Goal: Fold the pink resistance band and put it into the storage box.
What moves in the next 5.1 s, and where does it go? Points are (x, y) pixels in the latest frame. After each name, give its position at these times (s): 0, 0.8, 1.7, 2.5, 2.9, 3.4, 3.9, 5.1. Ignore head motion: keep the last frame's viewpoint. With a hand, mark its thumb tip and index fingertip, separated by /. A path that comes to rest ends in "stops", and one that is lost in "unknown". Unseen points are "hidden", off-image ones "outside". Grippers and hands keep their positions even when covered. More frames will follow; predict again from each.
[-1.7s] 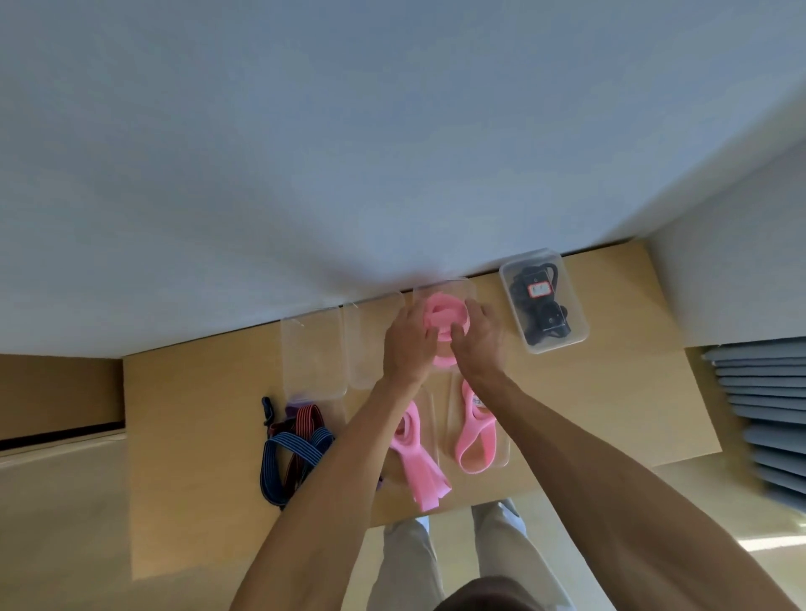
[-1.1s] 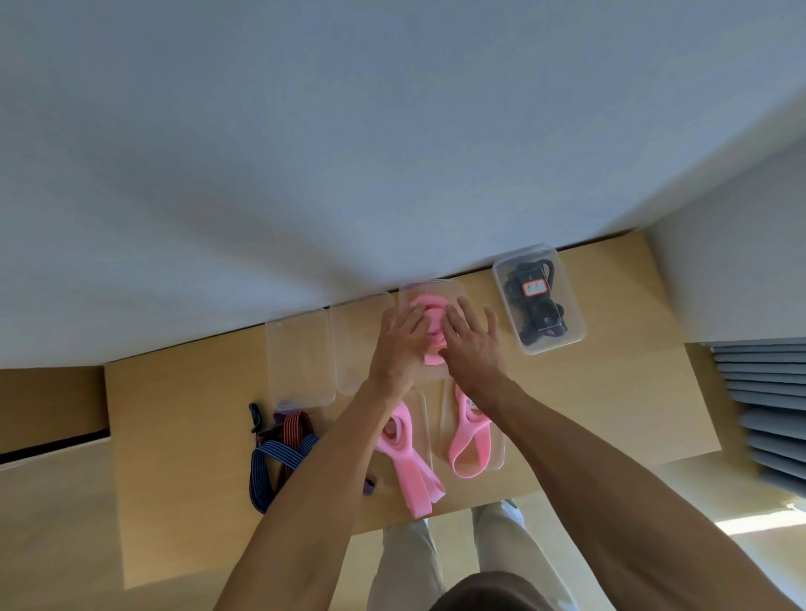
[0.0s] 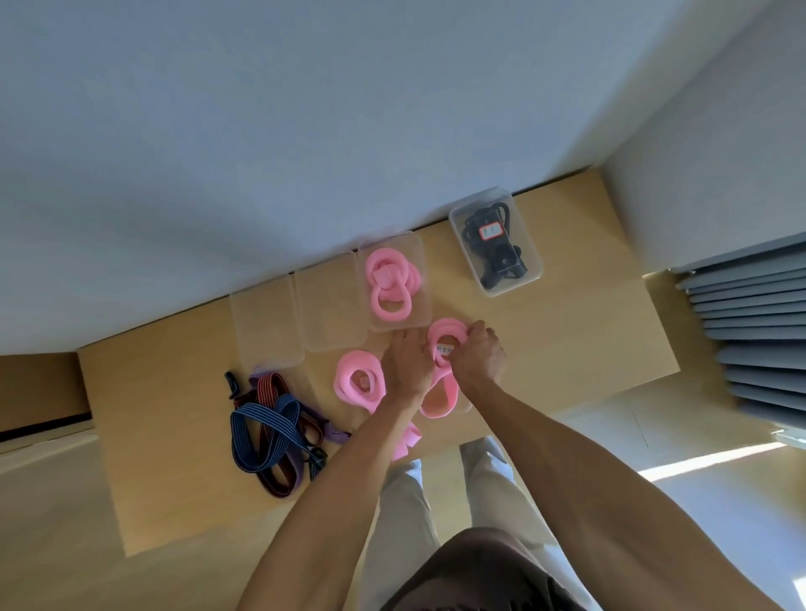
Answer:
pink resistance band: (443, 365) (447, 375) (209, 540) (322, 604) (314, 491) (361, 528) (362, 447) (392, 438)
left hand: (427, 340)/(423, 342) (411, 324)/(428, 340) (184, 482)/(190, 484) (283, 518)/(277, 498) (130, 605)/(123, 521) (250, 420)/(262, 384) (373, 428)/(400, 441) (346, 420)/(362, 395)
right hand: (459, 350)/(470, 338) (415, 346)/(426, 336) (186, 482)/(217, 445) (387, 462)/(364, 512) (436, 391)/(425, 404) (333, 432)/(301, 403) (339, 410)/(307, 435) (406, 375)/(402, 350)

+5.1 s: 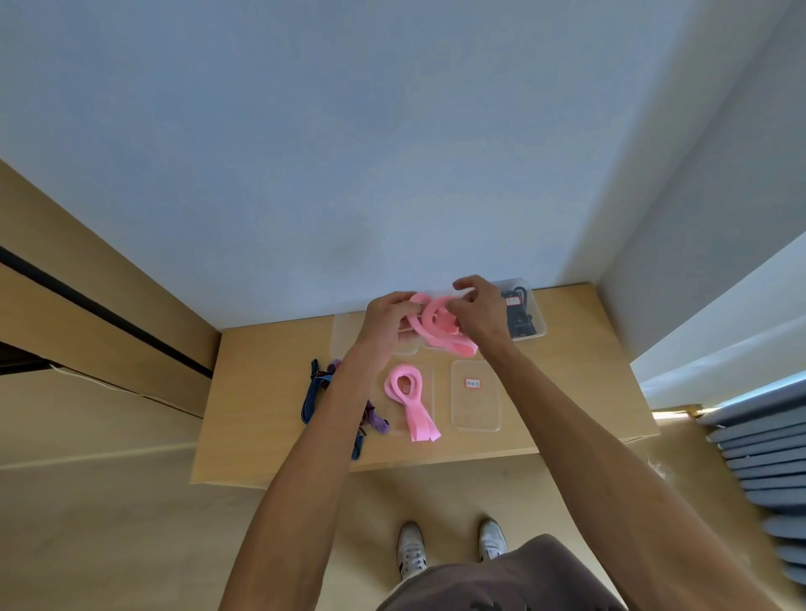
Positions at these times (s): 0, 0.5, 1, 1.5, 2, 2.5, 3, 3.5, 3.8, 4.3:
pink resistance band: (438, 324) (436, 320) (441, 314) (446, 320) (460, 320) (465, 339) (444, 323) (447, 307) (447, 303) (453, 314)
left hand: (418, 311)/(428, 303) (432, 314)/(432, 303) (405, 294)/(411, 280) (432, 295)/(435, 314) (457, 324)/(456, 314) (455, 339)/(449, 332) (435, 309)/(437, 308) (435, 301)/(440, 296) (438, 293)/(443, 292) (448, 320)/(448, 315)
right hand: (450, 305)/(450, 294) (432, 296)/(440, 309) (473, 315)/(455, 314) (465, 307)/(460, 312) (474, 296)/(480, 303) (486, 337)/(481, 327) (453, 322)/(460, 326) (460, 323)/(459, 310) (458, 315)/(455, 310) (465, 324)/(460, 323)

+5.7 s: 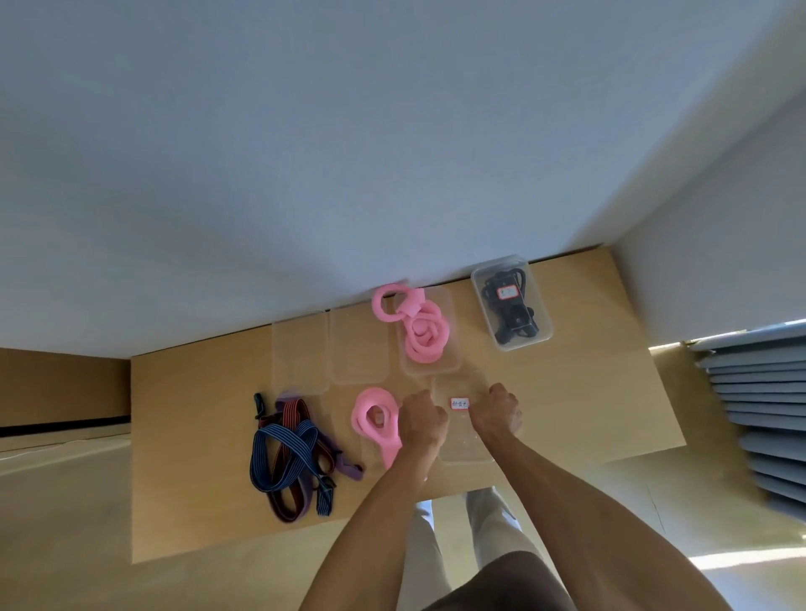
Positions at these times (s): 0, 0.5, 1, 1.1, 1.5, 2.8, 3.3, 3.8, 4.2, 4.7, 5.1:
pink resistance band: (409, 309) (421, 306) (430, 318) (434, 321) (428, 321) (424, 327) stops
clear plastic lid with label: (463, 420) (461, 417) (461, 417) (461, 417) (461, 417) (469, 430) (488, 402) (422, 336) (425, 342) stops
left hand: (428, 408)/(428, 409) (412, 312)/(407, 288) (431, 341)/(428, 321) (439, 335)/(427, 310) (418, 329)/(419, 318) (438, 421)/(440, 421) (448, 401)/(450, 389) (381, 341)/(386, 336) (386, 337)/(395, 340) (383, 324)/(393, 326) (391, 315)/(400, 315)
right hand: (481, 408)/(488, 400) (461, 355)/(460, 340) (464, 335)/(461, 322) (463, 333)/(464, 316) (447, 332)/(442, 324) (503, 418)/(500, 413) (522, 375)/(515, 376) (462, 325)/(457, 317) (460, 333)/(455, 332) (459, 330)/(457, 315) (463, 327)/(456, 303)

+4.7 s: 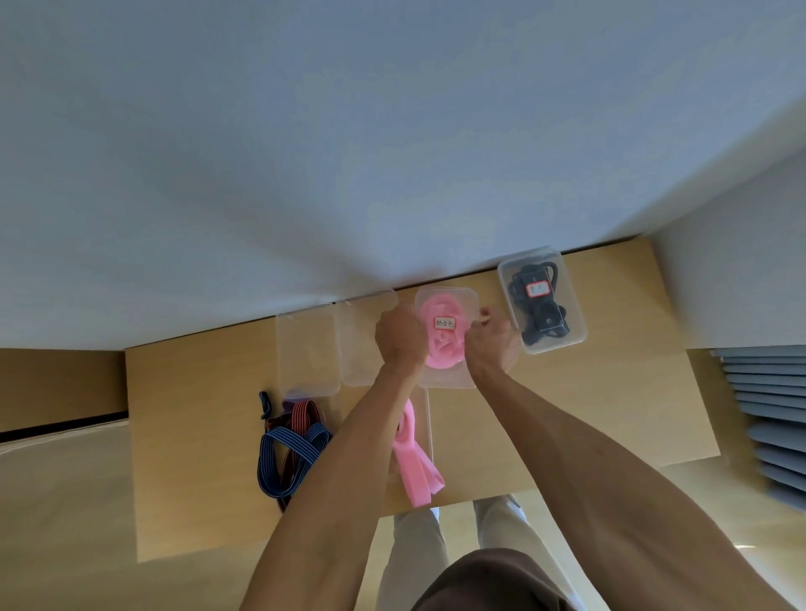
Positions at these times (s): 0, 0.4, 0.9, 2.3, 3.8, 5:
pink resistance band: (443, 341) (448, 345) (448, 349) (461, 341) (468, 331) (468, 331)
pink resistance band: (443, 322) (447, 327) (447, 330) (454, 327) (470, 334) (470, 334)
clear plastic lid with label: (447, 338) (453, 341) (452, 342) (457, 334) (481, 331) (481, 331)
clear plastic storage box: (447, 335) (452, 339) (452, 341) (456, 335) (481, 334) (481, 334)
pink resistance band: (411, 454) (411, 454) (411, 454) (411, 454) (391, 451) (418, 519)
bunch of pink resistance bands: (413, 457) (413, 457) (413, 457) (413, 457) (395, 454) (397, 475)
left hand: (401, 322)/(412, 325) (409, 313)/(419, 313) (411, 304)/(418, 305) (474, 388)/(460, 332) (370, 425)/(370, 419) (403, 467)/(406, 481)
right hand: (484, 331)/(482, 313) (488, 327)/(481, 300) (482, 303)/(483, 299) (519, 351)/(508, 341) (408, 449)/(416, 434) (428, 484)/(420, 485)

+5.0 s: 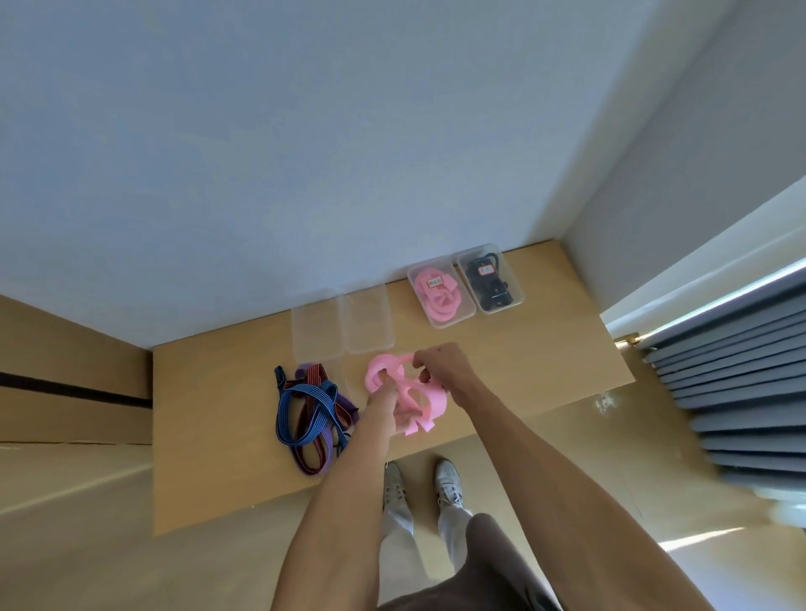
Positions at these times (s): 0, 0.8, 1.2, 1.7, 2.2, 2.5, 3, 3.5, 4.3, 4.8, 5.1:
pink resistance band: (418, 393) (434, 410) (417, 355) (410, 291) (361, 265) (335, 286) (342, 287) (333, 271) (352, 267) (365, 280) (373, 289)
left hand: (402, 384)/(405, 399) (404, 386)/(405, 389) (410, 350)/(397, 349) (392, 284)/(407, 275) (358, 250)/(367, 243) (336, 272)/(337, 280) (347, 280)/(344, 280) (310, 272)/(317, 258) (273, 273)/(269, 255) (384, 295)/(365, 272) (385, 282)/(373, 283)
right hand: (423, 368)/(417, 373) (451, 399)/(440, 399) (429, 339)/(423, 337) (420, 260)/(411, 257) (385, 239)/(381, 241) (346, 257)/(353, 272) (357, 263)/(355, 270) (356, 253)/(362, 286) (431, 256)/(426, 261) (373, 253)/(371, 263) (369, 253)/(375, 268)

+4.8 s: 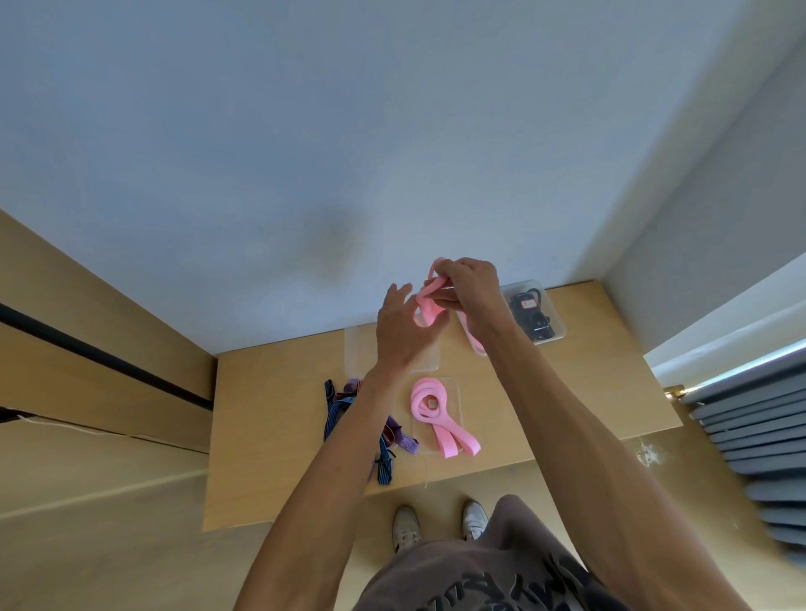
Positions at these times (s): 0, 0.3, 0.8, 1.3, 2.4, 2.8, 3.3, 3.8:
pink resistance band: (432, 296) (438, 305) (430, 284) (436, 327) (441, 306) (444, 305) (446, 305) (434, 314)
left hand: (445, 311)/(426, 292) (446, 301)/(434, 302) (427, 289)/(423, 279) (394, 309)/(395, 320) (411, 310)/(418, 292) (409, 316)/(404, 313) (430, 300)/(430, 308) (419, 296)/(422, 321)
right hand: (441, 273)/(438, 282) (437, 273)/(440, 287) (468, 316)/(463, 327) (482, 323)/(478, 330) (469, 307)/(459, 309) (474, 297)/(469, 305) (473, 295)/(462, 300) (455, 308)/(447, 311)

